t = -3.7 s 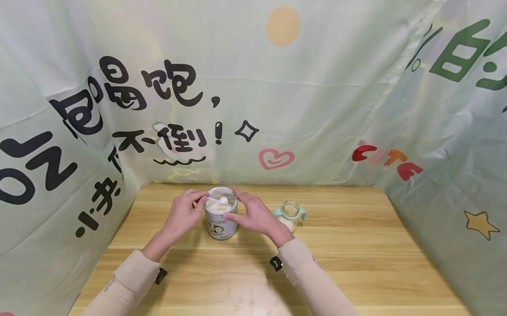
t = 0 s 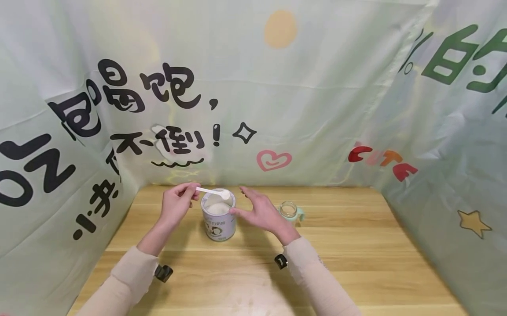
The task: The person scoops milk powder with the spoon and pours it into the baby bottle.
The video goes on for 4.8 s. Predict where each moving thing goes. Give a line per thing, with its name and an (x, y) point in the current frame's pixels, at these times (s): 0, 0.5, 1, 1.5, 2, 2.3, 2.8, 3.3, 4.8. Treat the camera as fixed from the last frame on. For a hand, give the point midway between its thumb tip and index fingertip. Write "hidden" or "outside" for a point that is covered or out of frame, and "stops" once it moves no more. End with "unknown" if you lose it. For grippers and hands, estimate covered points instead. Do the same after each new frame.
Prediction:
white plastic measuring spoon: (213, 192) (232, 190) (249, 189) (262, 191) (273, 193) (277, 196) (278, 198) (279, 200) (280, 205)
left hand: (201, 185) (219, 182) (237, 181) (252, 183) (264, 186) (268, 189) (271, 192) (271, 195) (272, 203)
right hand: (239, 199) (257, 197) (274, 197) (284, 200) (291, 206) (291, 209) stops

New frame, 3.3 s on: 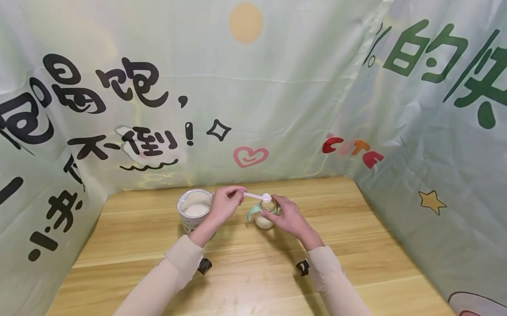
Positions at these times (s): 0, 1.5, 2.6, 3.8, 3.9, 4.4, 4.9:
white plastic measuring spoon: (257, 197) (259, 201) (260, 198) (244, 192) (241, 191) (225, 190) (211, 190)
left hand: (249, 192) (250, 200) (251, 197) (232, 185) (229, 184) (212, 184) (197, 184)
right hand: (270, 206) (268, 207) (269, 205) (263, 199) (261, 198) (249, 197) (237, 197)

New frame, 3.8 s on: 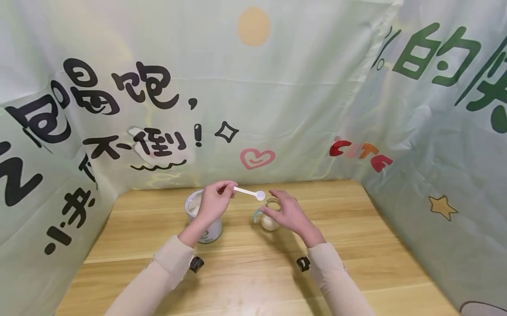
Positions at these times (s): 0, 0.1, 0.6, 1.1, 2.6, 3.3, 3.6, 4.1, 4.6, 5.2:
white plastic measuring spoon: (250, 193) (248, 192) (232, 191) (219, 191) (193, 199) (200, 203) (201, 204) (202, 206) (197, 211) (197, 213)
left hand: (239, 186) (236, 185) (219, 184) (205, 185) (181, 194) (194, 201) (196, 202) (199, 204) (200, 207) (202, 210)
right hand: (269, 200) (267, 200) (256, 198) (243, 198) (212, 204) stops

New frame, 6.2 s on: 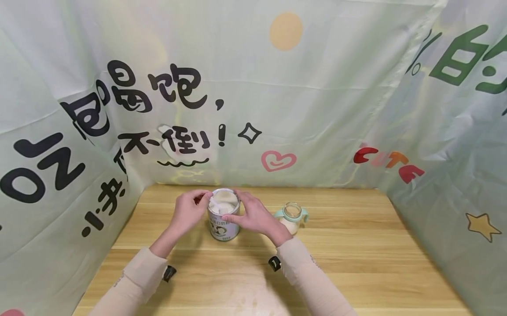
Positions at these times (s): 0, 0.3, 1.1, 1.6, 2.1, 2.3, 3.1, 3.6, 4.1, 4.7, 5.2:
white plastic measuring spoon: (213, 202) (213, 201) (216, 198) (215, 196) (218, 192) (222, 192) (247, 190) (263, 191) (275, 192) (282, 197) (284, 199)
left hand: (214, 195) (210, 193) (203, 191) (203, 188) (205, 185) (210, 184) (237, 182) (253, 182) (264, 185) (273, 190) (276, 193)

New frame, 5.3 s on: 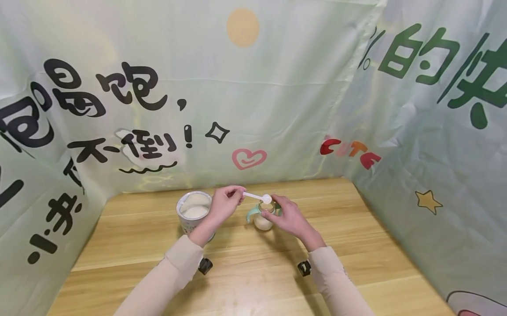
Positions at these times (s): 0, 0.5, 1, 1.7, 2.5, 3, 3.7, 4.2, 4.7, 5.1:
white plastic measuring spoon: (257, 196) (257, 198) (258, 200) (258, 201) (259, 203) (257, 201) (239, 194) (216, 190) (198, 191) (190, 192)
left hand: (248, 191) (249, 194) (250, 197) (250, 199) (251, 201) (249, 197) (230, 185) (205, 180) (185, 181) (178, 182)

